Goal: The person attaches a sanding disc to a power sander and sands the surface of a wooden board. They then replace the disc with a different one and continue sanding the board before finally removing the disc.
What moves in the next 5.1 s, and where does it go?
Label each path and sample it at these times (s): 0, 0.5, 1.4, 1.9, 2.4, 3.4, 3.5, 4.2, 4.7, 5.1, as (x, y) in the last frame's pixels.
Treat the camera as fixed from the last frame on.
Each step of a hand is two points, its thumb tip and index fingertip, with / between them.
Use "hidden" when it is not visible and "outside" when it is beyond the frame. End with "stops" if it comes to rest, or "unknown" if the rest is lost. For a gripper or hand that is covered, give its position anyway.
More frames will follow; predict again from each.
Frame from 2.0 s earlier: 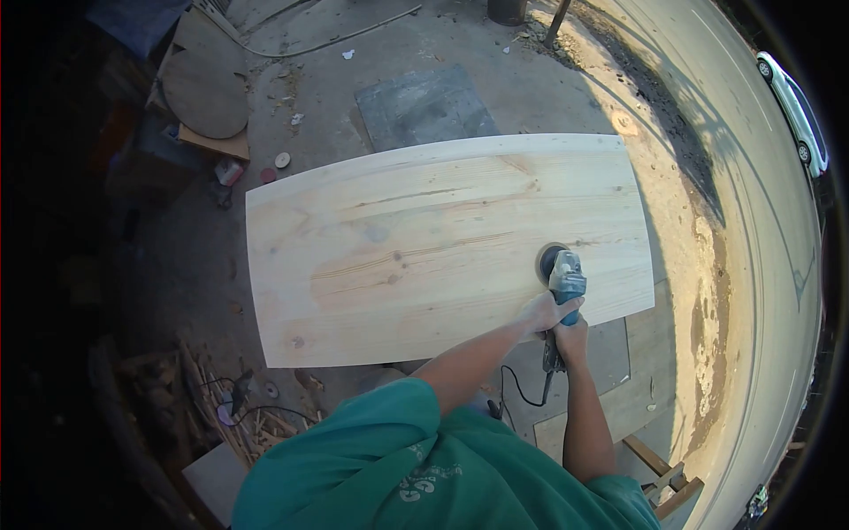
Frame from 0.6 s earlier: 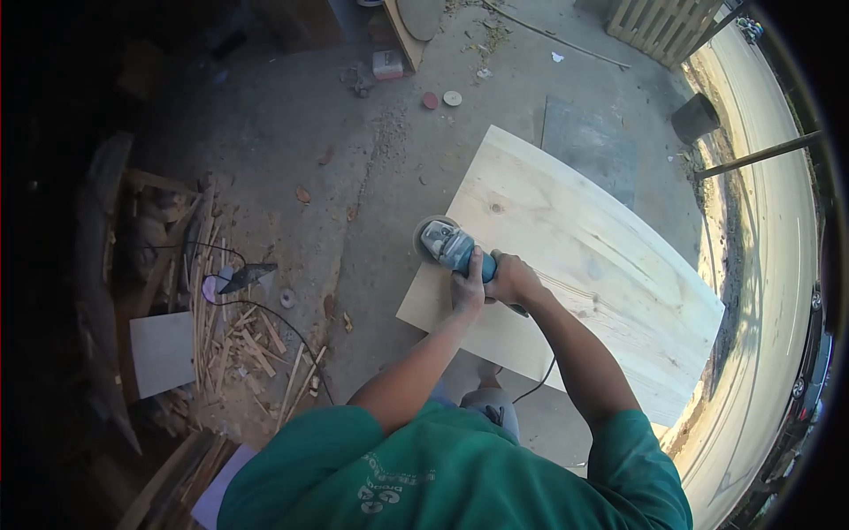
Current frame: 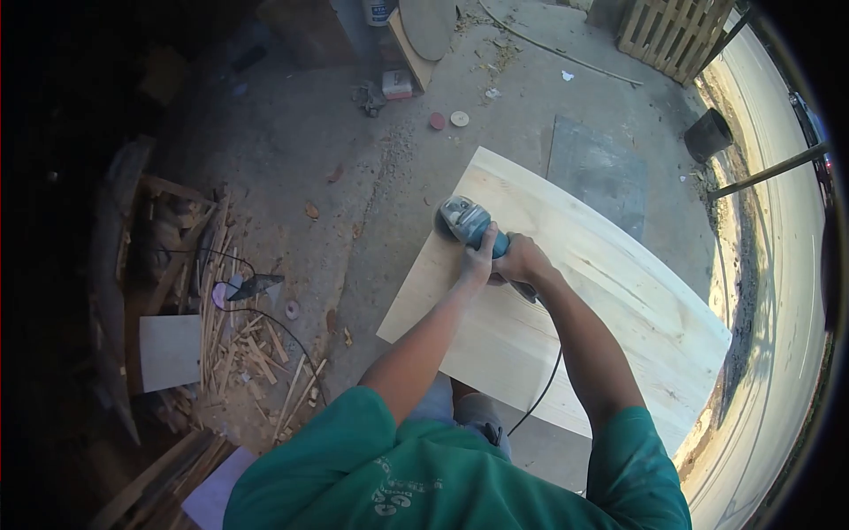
blue and silver power sander: (478, 231) (490, 190) (641, 275) (512, 188) (516, 177) (573, 250) (552, 233) (647, 336) (554, 324) (608, 336)
left hand: (494, 226)/(488, 239) (508, 186)/(502, 204) (652, 286)/(625, 298) (530, 191)/(519, 208) (533, 176)/(523, 195) (589, 263)/(573, 273) (569, 236)/(559, 247) (655, 350)/(625, 354) (561, 339)/(550, 345) (616, 352)/(595, 354)
right hand: (487, 267)/(506, 252) (498, 226)/(519, 219) (618, 295)/(620, 307) (513, 220)/(534, 226) (511, 207)/(531, 212) (570, 283)/(582, 290) (552, 268)/(568, 271) (624, 350)/(621, 359) (546, 356)/(558, 360) (587, 358)/(592, 367)

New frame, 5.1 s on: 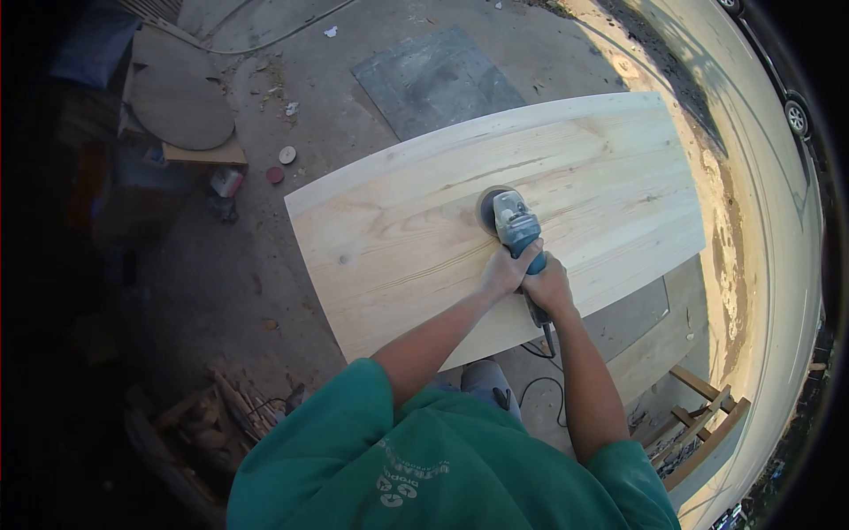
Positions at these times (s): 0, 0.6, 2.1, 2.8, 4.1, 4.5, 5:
blue and silver power sander: (519, 232) (528, 223) (575, 255) (548, 250) (521, 252) (543, 263) (614, 339)
left hand: (536, 244)/(526, 254) (548, 230)/(540, 242) (595, 261)/(585, 269) (574, 256)/(564, 264) (565, 312)/(563, 298) (579, 339)/(574, 316) (555, 319)/(561, 302)
right hand: (514, 273)/(532, 268) (530, 261)/(546, 256) (581, 292)/(592, 285) (562, 288)/(577, 277) (543, 312)/(554, 290) (555, 312)/(568, 289) (629, 373)/(592, 358)

